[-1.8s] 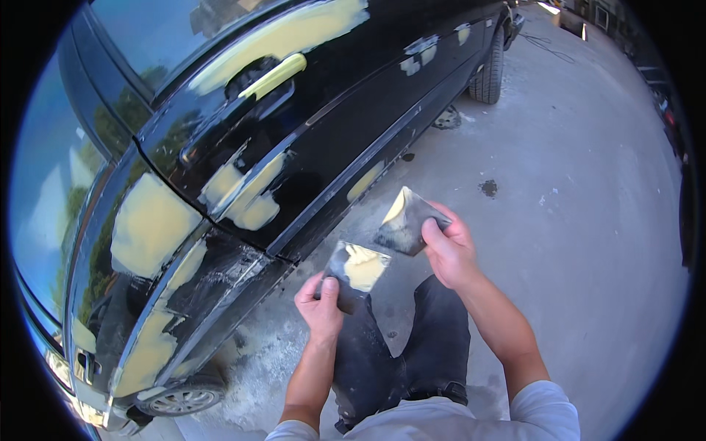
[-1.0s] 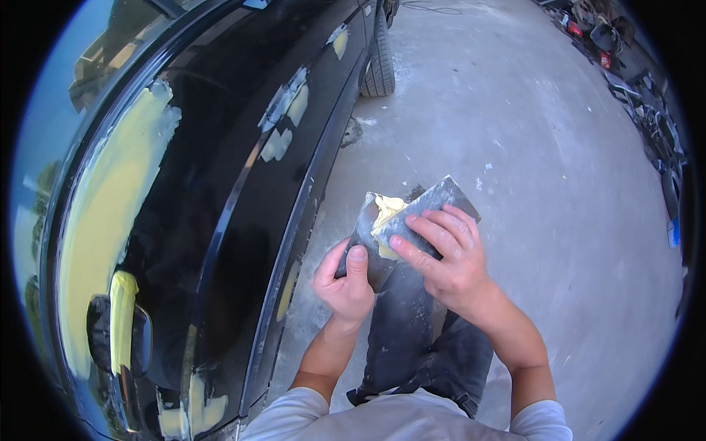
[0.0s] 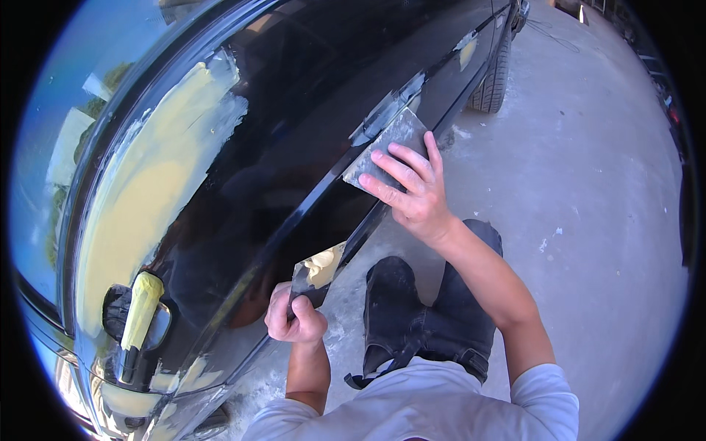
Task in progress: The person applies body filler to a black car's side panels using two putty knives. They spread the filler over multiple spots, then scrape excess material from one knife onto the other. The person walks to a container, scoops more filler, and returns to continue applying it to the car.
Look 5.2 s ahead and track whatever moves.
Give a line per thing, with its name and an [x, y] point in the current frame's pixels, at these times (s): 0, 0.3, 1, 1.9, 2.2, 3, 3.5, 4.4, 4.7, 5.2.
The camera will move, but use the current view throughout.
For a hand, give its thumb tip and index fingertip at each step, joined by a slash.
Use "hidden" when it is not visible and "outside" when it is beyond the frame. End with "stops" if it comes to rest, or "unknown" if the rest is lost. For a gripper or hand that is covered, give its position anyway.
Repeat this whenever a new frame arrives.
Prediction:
metal putty knife with a mound of yellow filler: [316, 275] [316, 275] [313, 278] [309, 280] [302, 288] [293, 292] [298, 291] [331, 260] [340, 254] [345, 264]
gray metal putty knife spreader: [389, 155] [400, 170] [385, 159] [406, 165] [396, 152] [430, 119] [381, 159] [410, 185] [411, 174] [417, 136]
left hand: [302, 297]/[295, 286] [302, 296]/[294, 286] [298, 302]/[289, 287] [293, 303]/[284, 289] [283, 311]/[280, 294] [273, 318]/[269, 302] [279, 315]/[273, 298] [313, 271]/[313, 258] [316, 265]/[319, 249] [324, 274]/[323, 264]
right hand: [387, 186]/[364, 182] [397, 199]/[374, 194] [379, 198]/[359, 187] [413, 189]/[402, 167] [394, 164]/[395, 140] [430, 124]/[428, 106] [379, 174]/[382, 142] [410, 199]/[400, 171] [422, 192]/[409, 170] [414, 155]/[397, 148]

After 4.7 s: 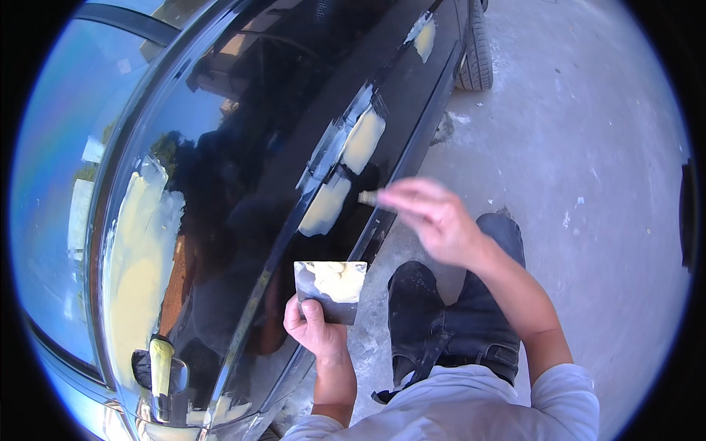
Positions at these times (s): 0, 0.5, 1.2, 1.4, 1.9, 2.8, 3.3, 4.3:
metal putty knife with a mound of yellow filler: [330, 291] [340, 297] [345, 297] [344, 297] [344, 296] [363, 253] [367, 238] [342, 270]
gray metal putty knife spreader: [383, 200] [387, 152] [385, 138] [401, 133] [401, 136] [421, 228] [421, 216] [394, 113]
left hand: [306, 306]/[310, 289] [320, 310]/[320, 300] [326, 311]/[324, 301] [328, 312]/[325, 301] [328, 310]/[325, 299] [340, 263]/[339, 251] [348, 252]/[342, 244] [332, 294]/[323, 286]
right hand: [400, 214]/[378, 197] [390, 171]/[367, 172] [396, 162]/[364, 160] [402, 158]/[380, 148] [399, 157]/[378, 154] [421, 237]/[399, 229] [423, 253]/[397, 242] [400, 139]/[373, 134]

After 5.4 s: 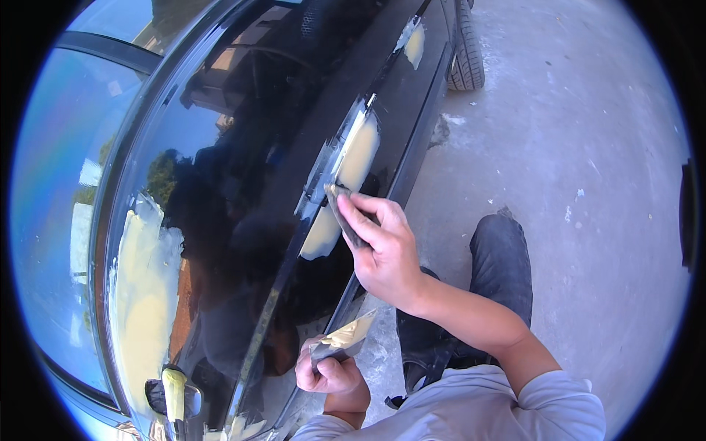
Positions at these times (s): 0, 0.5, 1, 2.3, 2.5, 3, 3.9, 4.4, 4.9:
metal putty knife with a mound of yellow filler: [343, 337] [336, 335] [363, 293] [343, 304] [346, 305] [347, 307] [345, 306] [413, 303] [359, 272]
gray metal putty knife spreader: [344, 216] [371, 150] [393, 257] [400, 136] [404, 143] [391, 122] [356, 217] [436, 241] [440, 226]
left hand: [322, 366]/[315, 353] [316, 359]/[314, 343] [338, 303]/[344, 290] [320, 323]/[320, 306] [324, 321]/[326, 308] [326, 322]/[326, 309] [321, 326]/[322, 309] [383, 306]/[387, 297] [336, 287]/[333, 273]
right hand: [353, 230]/[341, 200] [365, 165]/[364, 133] [405, 273]/[376, 250] [420, 165]/[391, 137] [400, 169]/[371, 139] [395, 141]/[383, 115] [369, 224]/[352, 199] [431, 222]/[414, 216] [448, 251]/[434, 238]

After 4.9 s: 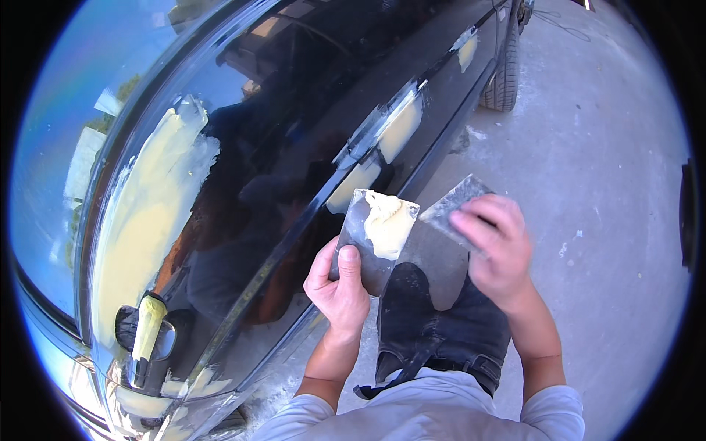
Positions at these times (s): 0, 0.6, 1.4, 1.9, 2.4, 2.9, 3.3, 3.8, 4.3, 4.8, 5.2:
metal putty knife with a mound of yellow filler: [374, 238] [330, 253] [360, 273] [367, 271] [370, 268] [367, 268] [371, 269] [379, 266] [380, 264] [444, 231] [482, 217]
gray metal putty knife spreader: [461, 211] [439, 187] [399, 133] [402, 139] [403, 132] [399, 133] [421, 93] [425, 98] [443, 99] [533, 113] [516, 83]
left hand: [349, 247]/[347, 234] [311, 274]/[309, 258] [341, 284]/[335, 274] [346, 281]/[341, 272] [351, 279]/[345, 271] [349, 279]/[345, 270] [348, 278]/[347, 271] [358, 274]/[353, 266] [359, 270]/[355, 263] [424, 237]/[419, 232] [466, 225]/[455, 221]
right hand: [462, 237]/[455, 219] [436, 218]/[413, 202] [418, 161]/[371, 150] [428, 162]/[380, 153] [424, 158]/[381, 146] [419, 155]/[373, 150] [449, 118]/[401, 103] [447, 125]/[400, 114] [468, 123]/[431, 108] [535, 137]/[520, 108] [530, 114]/[510, 85]

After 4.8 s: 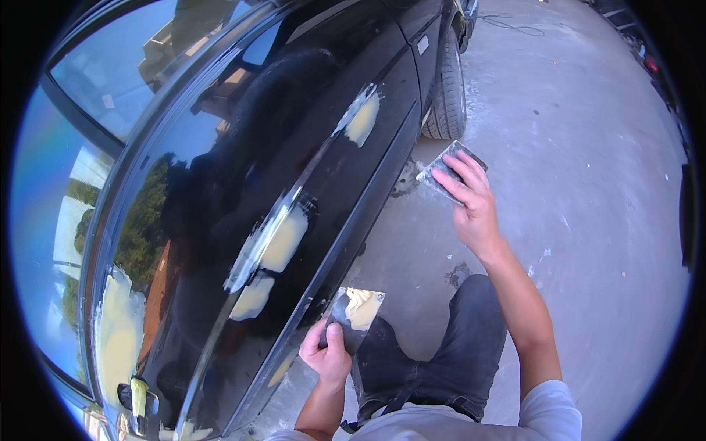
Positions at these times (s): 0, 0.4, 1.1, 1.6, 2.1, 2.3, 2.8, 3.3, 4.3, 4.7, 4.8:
metal putty knife with a mound of yellow filler: [354, 315] [370, 318] [375, 300] [387, 284] [387, 280] [378, 256] [367, 205] [365, 200] [359, 245] stops
gray metal putty knife spreader: [452, 172] [428, 143] [393, 126] [388, 145] [389, 123] [396, 135] [437, 165] [410, 191] [388, 116] [393, 109] [390, 114]
left hand: [333, 325]/[330, 318] [347, 332]/[341, 325] [355, 308]/[352, 304] [368, 291]/[364, 288] [368, 289]/[365, 284] [357, 265]/[353, 260] [348, 212]/[344, 207] [350, 213]/[343, 207] [343, 255]/[337, 251] stops
right hand: [459, 197]/[433, 174] [449, 174]/[416, 151] [406, 154]/[374, 137] [399, 172]/[370, 156] [394, 153]/[367, 132] [406, 158]/[381, 140] [449, 190]/[422, 168] [423, 221]/[388, 201] [398, 146]/[368, 127] stops

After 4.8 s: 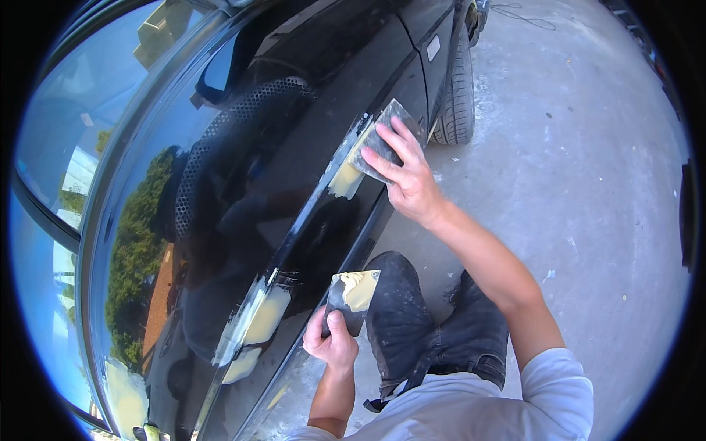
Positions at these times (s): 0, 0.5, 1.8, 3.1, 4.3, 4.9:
metal putty knife with a mound of yellow filler: [351, 300] [372, 263] [338, 322] [342, 331] [325, 322] [332, 306]
gray metal putty knife spreader: [387, 142] [407, 244] [390, 168] [367, 171] [388, 132] [368, 252]
left hand: [335, 308]/[330, 303] [354, 276]/[349, 263] [316, 339]/[313, 320] [317, 348]/[315, 328] [306, 333]/[306, 322] [312, 314]/[312, 301]
right hand: [396, 174]/[362, 157] [414, 258]/[388, 239] [386, 178]/[381, 159] [362, 182]/[362, 157] [385, 144]/[383, 126] [375, 261]/[354, 242]

